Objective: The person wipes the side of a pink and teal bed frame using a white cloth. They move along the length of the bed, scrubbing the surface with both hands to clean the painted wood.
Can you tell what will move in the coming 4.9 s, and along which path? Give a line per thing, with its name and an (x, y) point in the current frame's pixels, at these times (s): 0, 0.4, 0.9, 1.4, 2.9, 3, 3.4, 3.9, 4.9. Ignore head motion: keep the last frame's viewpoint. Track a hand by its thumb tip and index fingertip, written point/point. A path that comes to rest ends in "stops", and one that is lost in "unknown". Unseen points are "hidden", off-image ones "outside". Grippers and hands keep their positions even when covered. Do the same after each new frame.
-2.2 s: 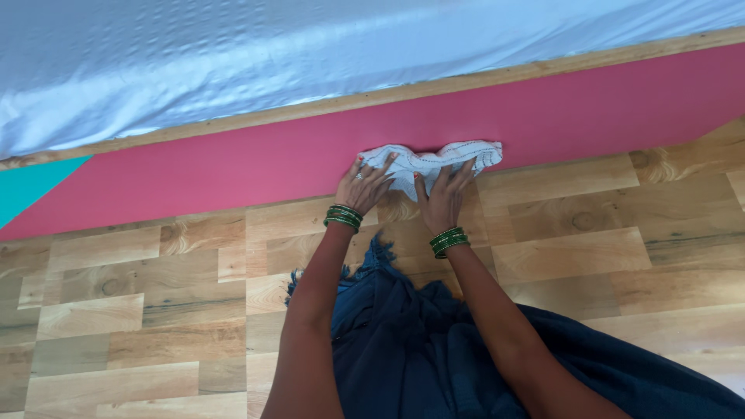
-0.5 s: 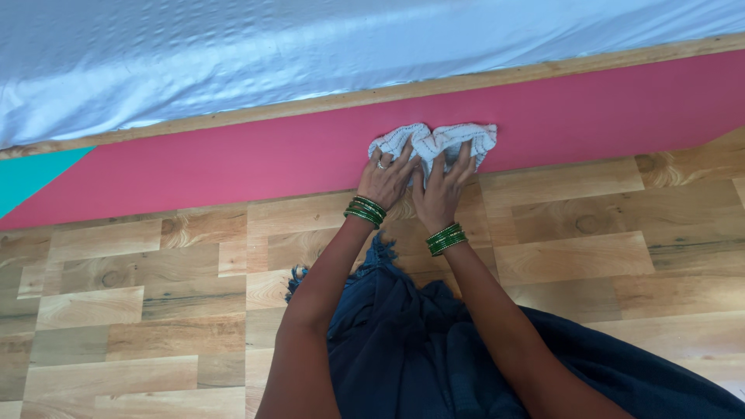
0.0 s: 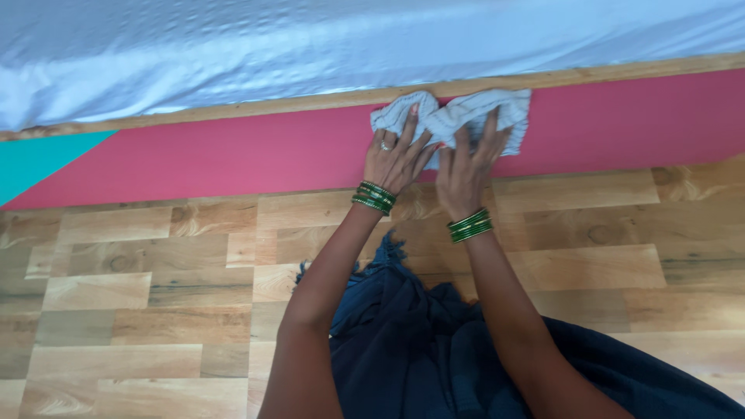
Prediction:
white striped cloth: (451, 122) (438, 112) (334, 106) (307, 106) (331, 130) (320, 137) (310, 146) (328, 146) (310, 91)
left hand: (431, 150)/(428, 129) (403, 125)/(405, 99) (317, 126)/(302, 109) (300, 122)/(282, 113) (320, 140)/(303, 123) (313, 144)/(293, 127) (296, 148)/(275, 132) (320, 138)/(302, 126) (303, 110)/(273, 84)
right hand: (447, 144)/(458, 128) (434, 118)/(454, 101) (330, 126)/(338, 106) (311, 124)/(313, 101) (308, 151)/(313, 126) (301, 155)/(303, 131) (307, 153)/(309, 130) (330, 162)/(321, 133) (304, 92)/(300, 73)

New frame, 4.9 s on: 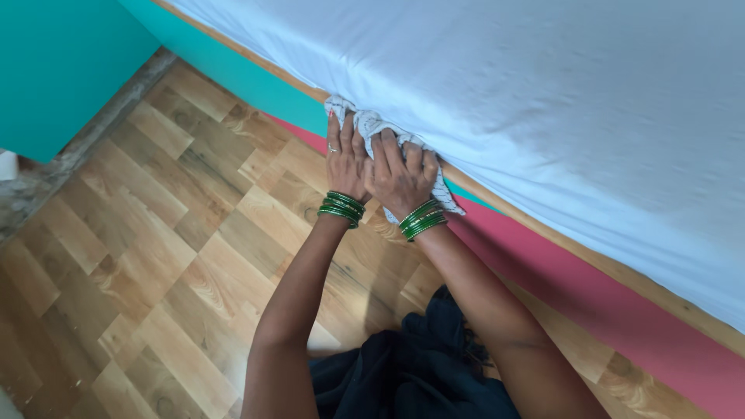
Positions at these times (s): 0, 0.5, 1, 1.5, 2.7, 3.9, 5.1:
white striped cloth: (387, 145) (388, 165) (421, 201) (401, 188) (398, 203) (601, 308) (525, 214)
left hand: (377, 152)/(357, 120) (404, 157)/(376, 140) (406, 210)/(406, 188) (390, 192)/(393, 173) (403, 189)/(379, 182) (553, 316)/(606, 329) (481, 221)/(502, 202)
right hand: (375, 152)/(379, 134) (375, 177)/(384, 156) (410, 219)/(412, 208) (397, 197)/(416, 180) (391, 208)/(395, 198) (595, 285)/(645, 322) (484, 232)/(515, 230)

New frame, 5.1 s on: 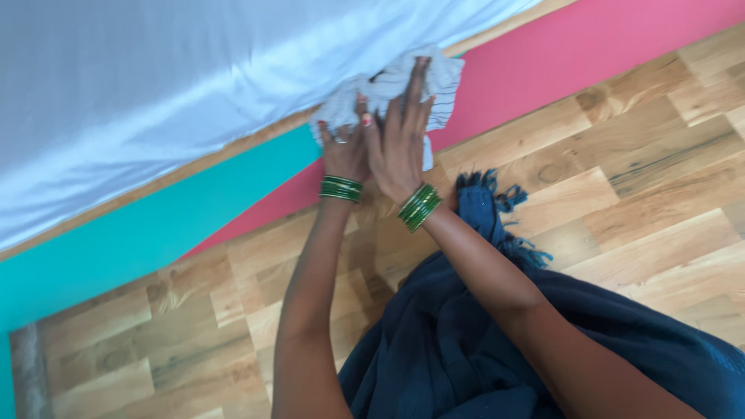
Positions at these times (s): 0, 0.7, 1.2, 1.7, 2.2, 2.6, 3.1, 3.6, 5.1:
white striped cloth: (390, 99) (435, 138) (327, 188) (405, 112) (474, 144) (390, 180) (326, 163) (458, 105) (423, 109)
left hand: (371, 144)/(372, 117) (422, 156)/(441, 131) (325, 210)/(320, 185) (399, 151)/(399, 125) (452, 171)/(470, 147) (378, 196)/(397, 177) (328, 186)/(320, 163) (439, 140)/(446, 109) (409, 138)/(413, 104)
right hand: (369, 114)/(388, 97) (452, 131)/(467, 128) (330, 214)/(335, 190) (405, 138)/(410, 114) (465, 151)/(508, 130) (383, 185)/(420, 168) (327, 197)/(327, 164) (436, 128)/(463, 102) (406, 123)/(430, 97)

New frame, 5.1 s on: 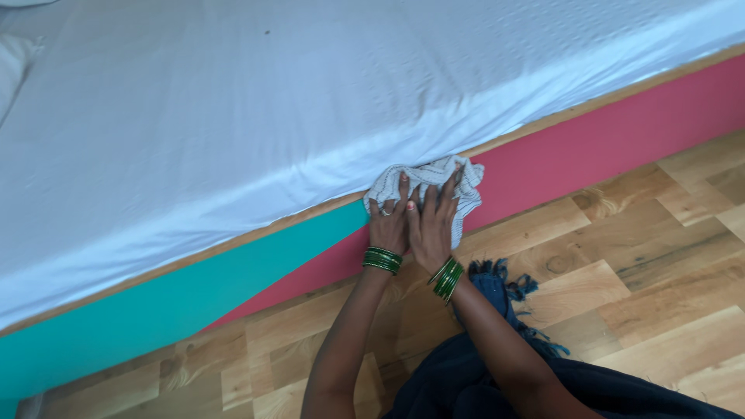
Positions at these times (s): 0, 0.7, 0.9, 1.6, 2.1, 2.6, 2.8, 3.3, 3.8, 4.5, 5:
white striped cloth: (426, 189) (450, 225) (402, 243) (410, 195) (485, 196) (407, 232) (367, 226) (443, 175) (562, 143) (396, 199) (409, 196)
left hand: (414, 213)/(417, 184) (428, 245)/(434, 229) (390, 260)/(400, 243) (406, 223)/(396, 194) (458, 225)/(479, 200) (387, 253)/(403, 231) (361, 244)/(367, 219) (424, 191)/(417, 172) (529, 184)/(542, 149) (378, 223)/(371, 198) (401, 218)/(392, 194)
right hand: (412, 202)/(432, 180) (444, 231)/(471, 223) (399, 253)/(423, 241) (406, 220)/(413, 196) (470, 208)/(510, 189) (395, 241)/(429, 226) (359, 260)/(373, 233) (430, 202)/(438, 175) (558, 147)/(568, 129) (378, 201)/(401, 185) (396, 214)/(406, 184)

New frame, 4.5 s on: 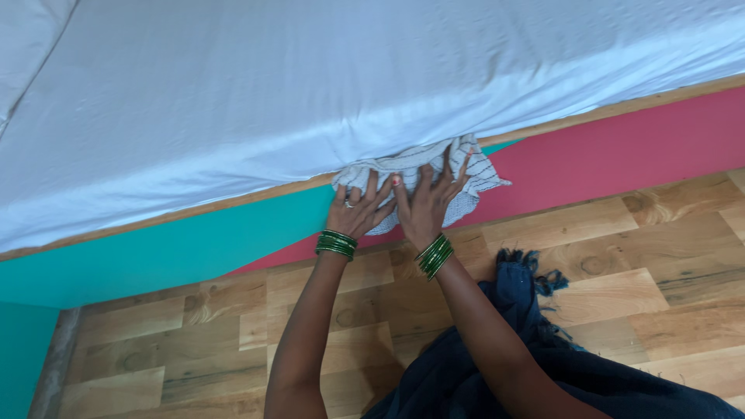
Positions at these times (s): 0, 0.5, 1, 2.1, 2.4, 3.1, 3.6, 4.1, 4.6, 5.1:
white striped cloth: (416, 178) (429, 177) (506, 196) (382, 179) (431, 179) (426, 206) (376, 188) (466, 188) (451, 214) (369, 209)
left hand: (395, 201)/(391, 174) (417, 199)/(412, 173) (474, 218)/(494, 195) (378, 197)/(369, 170) (425, 201)/(421, 178) (401, 234)/(410, 217) (371, 203)/(364, 183) (451, 215)/(460, 182) (434, 227)/(449, 211) (370, 227)/(368, 204)
right hand: (397, 178)/(422, 164) (414, 194)/(428, 165) (485, 203)/(540, 187) (375, 209)/(382, 176) (422, 213)/(436, 175) (400, 237)/(434, 205) (349, 224)/(367, 186) (435, 212)/(481, 182) (435, 221)/(478, 210) (358, 243)/(383, 211)

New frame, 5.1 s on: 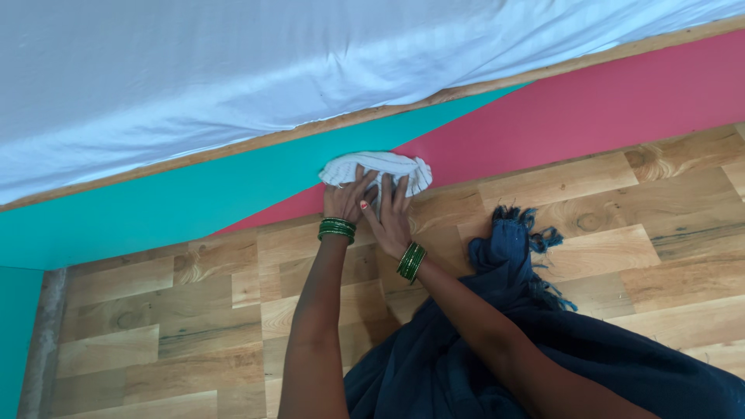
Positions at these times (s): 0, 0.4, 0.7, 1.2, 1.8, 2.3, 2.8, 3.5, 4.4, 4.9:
white striped cloth: (375, 172) (408, 150) (471, 141) (411, 155) (470, 130) (615, 108) (539, 124) (467, 139) (476, 137) (485, 150)
left hand: (374, 191)/(372, 168) (410, 172)/(399, 140) (465, 168)/(468, 137) (396, 177)/(393, 150) (455, 147)/(437, 122) (591, 136)/(616, 100) (496, 151)/(510, 119) (428, 168)/(433, 146) (460, 168)/(439, 146) (463, 167)/(449, 144)
right hand: (363, 205)/(389, 175) (397, 175)/(417, 147) (460, 161)/(484, 138) (388, 180)/(404, 153) (448, 150)/(460, 121) (619, 113)/(646, 89) (517, 130)/(531, 111) (463, 153)/(487, 131) (444, 152)/(456, 134) (450, 155)/(462, 143)

